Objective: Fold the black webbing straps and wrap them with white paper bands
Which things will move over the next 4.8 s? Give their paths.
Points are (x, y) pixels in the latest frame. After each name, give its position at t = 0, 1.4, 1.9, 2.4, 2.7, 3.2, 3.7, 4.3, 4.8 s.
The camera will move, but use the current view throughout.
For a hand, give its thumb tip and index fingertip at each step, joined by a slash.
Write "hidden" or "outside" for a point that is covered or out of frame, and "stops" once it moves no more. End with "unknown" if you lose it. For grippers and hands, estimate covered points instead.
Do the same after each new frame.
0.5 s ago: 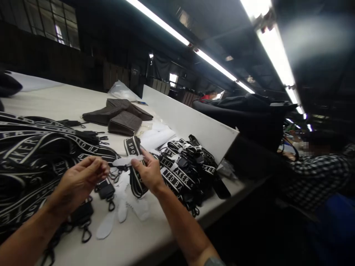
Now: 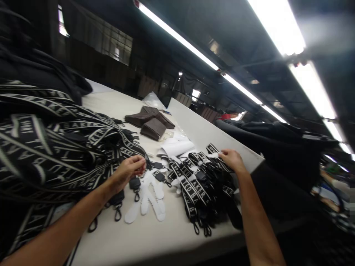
black lettered webbing strap: hidden (134, 146) (153, 172) (169, 209) (164, 214) (150, 195) (149, 193) (136, 183) (126, 196)
left hand: (148, 161)/(143, 166) (139, 158)/(137, 146) (113, 141)/(118, 137) (133, 150)/(137, 150) (138, 153)/(140, 152) (149, 171)/(151, 164) (151, 171)/(155, 161) (111, 142)/(121, 151) (135, 152)/(136, 164)
right hand: (219, 153)/(219, 149) (163, 148)/(164, 150) (195, 193)/(197, 193) unknown

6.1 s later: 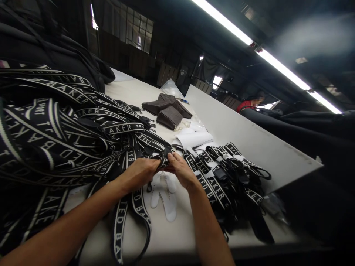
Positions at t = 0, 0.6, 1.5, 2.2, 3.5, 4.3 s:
black lettered webbing strap: (139, 188) (152, 179) (150, 171) (143, 181) (132, 160) (139, 163)
left hand: (159, 168)/(158, 172) (171, 179)/(170, 178) (158, 172)/(172, 170) (147, 180)/(168, 187) (125, 141)/(148, 138) (152, 142)/(154, 132)
right hand: (168, 154)/(166, 157) (189, 147)/(193, 143) (178, 152)/(178, 148) (149, 186)/(147, 166) (164, 164)/(165, 169) (149, 170)/(144, 161)

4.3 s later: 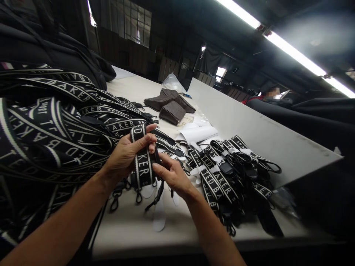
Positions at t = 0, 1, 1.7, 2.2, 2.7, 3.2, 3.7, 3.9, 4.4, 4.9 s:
black lettered webbing strap: (143, 159) (154, 164) (178, 148) (178, 162) (147, 132) (148, 134) (169, 149) (180, 166) (164, 147) (163, 147)
white paper band: hidden hidden hidden hidden (168, 164) (166, 163) (170, 166) (165, 158) (155, 138) (158, 141)
left hand: (154, 137)/(156, 126) (165, 147)/(167, 139) (178, 166)/(178, 151) (177, 167)/(179, 165) (153, 134)/(150, 137) (153, 134)/(151, 136) (166, 154)/(169, 155) (175, 171)/(178, 172) (166, 150)/(166, 148) (165, 149)/(164, 149)
right hand: (153, 165)/(148, 156) (149, 167)/(148, 162) (174, 153)/(171, 147) (183, 144)/(183, 143) (180, 150)/(180, 150) (169, 164)/(168, 161) (185, 144)/(187, 147) unknown

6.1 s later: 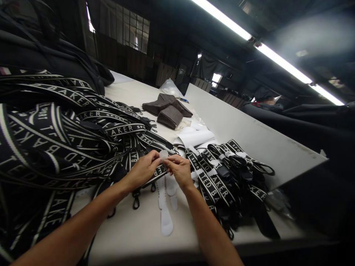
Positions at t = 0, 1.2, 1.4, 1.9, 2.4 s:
black lettered webbing strap: (159, 168) (155, 180) (154, 182) (155, 183) (155, 180)
white paper band: (164, 155) (162, 163) (162, 162) (162, 164) (159, 162)
left hand: (163, 159)/(161, 163) (163, 165)/(163, 170) (163, 162)/(160, 168) (162, 167)/(160, 169) (158, 160)/(158, 163)
right hand: (163, 160)/(164, 161) (160, 166)/(164, 165) (159, 166)/(164, 165) (160, 171)/(162, 168) (161, 158)/(160, 169)

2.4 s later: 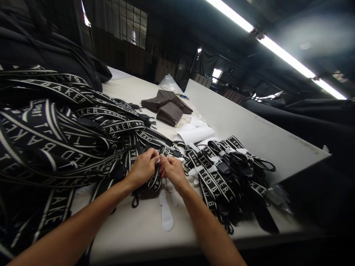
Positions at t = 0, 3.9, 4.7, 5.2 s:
black lettered webbing strap: (155, 177) (255, 132) hidden hidden
black lettered webbing strap: hidden hidden (122, 127) (201, 91)
left hand: (158, 157)/(158, 160) (154, 145)/(153, 146) (151, 147)/(153, 152) (157, 151)/(158, 134)
right hand: (160, 155)/(160, 166) (254, 131)/(255, 133) (129, 136)/(127, 133) (240, 42)/(224, 72)

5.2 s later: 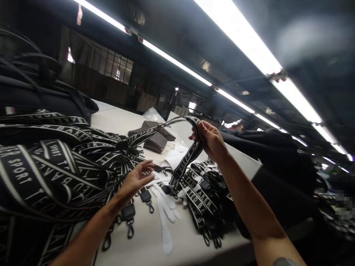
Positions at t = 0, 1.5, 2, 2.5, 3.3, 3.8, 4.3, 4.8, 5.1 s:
black lettered webbing strap: (186, 137) (190, 153) (156, 144) (209, 180) (191, 193) (190, 176) (188, 155) (152, 169) (152, 180)
left hand: (155, 175)/(153, 162) (141, 159)/(138, 161) unknown
right hand: (199, 122)/(195, 128) (237, 144)/(235, 120) (173, 240)/(151, 196) unknown

